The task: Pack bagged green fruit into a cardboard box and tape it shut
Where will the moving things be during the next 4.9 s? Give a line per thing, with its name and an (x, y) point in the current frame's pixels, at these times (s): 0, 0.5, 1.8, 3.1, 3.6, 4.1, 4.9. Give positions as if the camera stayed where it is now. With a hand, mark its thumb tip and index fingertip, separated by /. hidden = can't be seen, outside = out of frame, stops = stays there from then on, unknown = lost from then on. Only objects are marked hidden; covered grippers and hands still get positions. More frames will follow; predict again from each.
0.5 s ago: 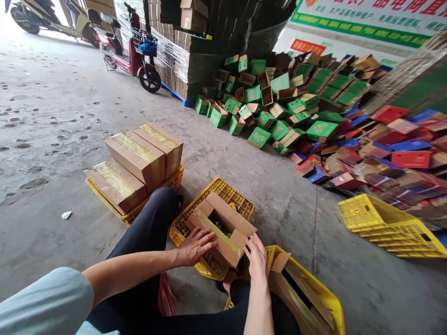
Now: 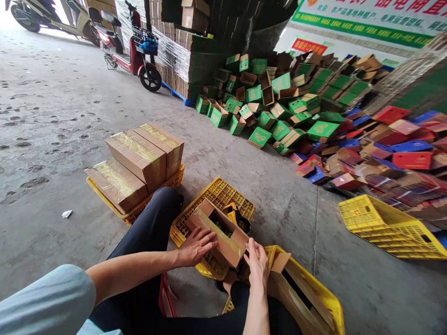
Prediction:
left hand: (204, 259)/(217, 243) (204, 258)/(217, 243) (215, 253)/(220, 232) (215, 244)/(220, 226) (213, 243)/(219, 226) stops
right hand: (252, 238)/(249, 241) (245, 241)/(243, 245) (242, 245)/(242, 246) (243, 245)/(242, 246) (244, 247)/(241, 249) (246, 247)/(241, 247) (245, 247)/(247, 246)

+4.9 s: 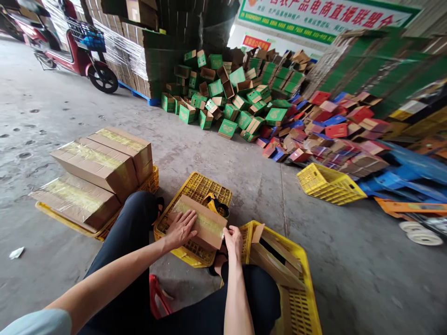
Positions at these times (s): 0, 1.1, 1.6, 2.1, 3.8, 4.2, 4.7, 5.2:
left hand: (196, 231)/(197, 216) (195, 227)/(195, 209) (183, 210)/(181, 198) (181, 210)/(182, 201) (182, 204)/(180, 200) (187, 207)/(181, 195) (188, 207)/(183, 197) (188, 206)/(184, 198)
right hand: (226, 227)/(228, 226) (217, 225)/(221, 228) stops

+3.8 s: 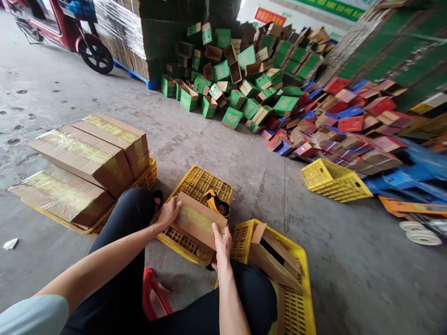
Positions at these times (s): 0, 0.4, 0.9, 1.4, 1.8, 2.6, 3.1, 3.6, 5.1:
left hand: (179, 202)/(178, 197) (185, 206)/(179, 192) stops

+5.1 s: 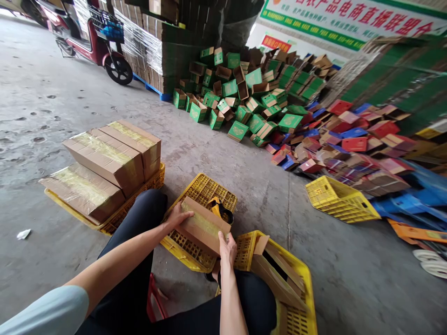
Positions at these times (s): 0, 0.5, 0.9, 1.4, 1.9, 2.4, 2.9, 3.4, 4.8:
left hand: (193, 211)/(189, 202) (193, 212)/(189, 203) (193, 212)/(189, 204) (193, 211)/(187, 199) (202, 242)/(202, 216) (200, 242)/(203, 217) (194, 241)/(200, 215) (192, 240)/(199, 215) (198, 240)/(203, 214)
right hand: (221, 231)/(224, 231) (221, 231)/(225, 231) (221, 230)/(224, 231) (221, 231)/(224, 231) (221, 231)/(223, 231) (203, 239)/(222, 225) (203, 243)/(218, 226) (221, 233)/(224, 230) unknown

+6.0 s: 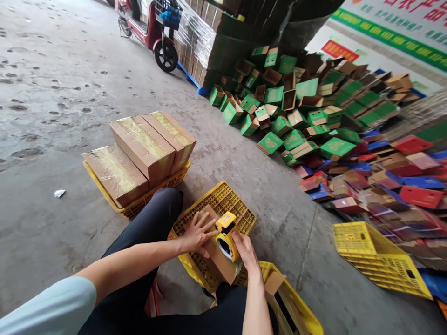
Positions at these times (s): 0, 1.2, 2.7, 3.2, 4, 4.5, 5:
yellow tape dispenser: (227, 235) (224, 235) (218, 228) stops
left hand: (209, 258)/(219, 232) (219, 220)/(210, 219) (207, 210)/(202, 211) (200, 203)/(197, 204) (192, 196)/(191, 198) (190, 197)/(189, 199) (194, 208)/(194, 209)
right hand: (233, 231)/(230, 241) (227, 231)/(224, 238) (217, 225)/(222, 235) (218, 226)/(223, 236) (220, 228)/(225, 239) (216, 227)/(222, 237) (218, 227)/(222, 236)

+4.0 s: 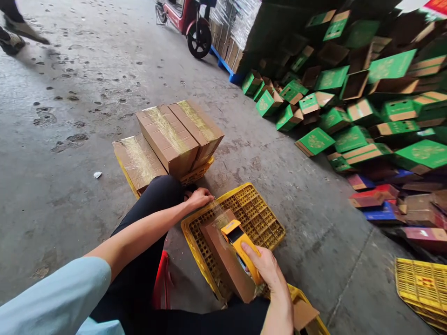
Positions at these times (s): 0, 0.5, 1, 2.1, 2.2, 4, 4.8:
yellow tape dispenser: (242, 251) (238, 247) (238, 247) (239, 246) (241, 247) hidden (249, 264)
left hand: (212, 198)/(211, 200) (210, 199)/(208, 200) (213, 211)/(212, 212) (220, 215)/(224, 215) (219, 213)/(223, 217) (224, 261)/(238, 227) (224, 263)/(238, 232)

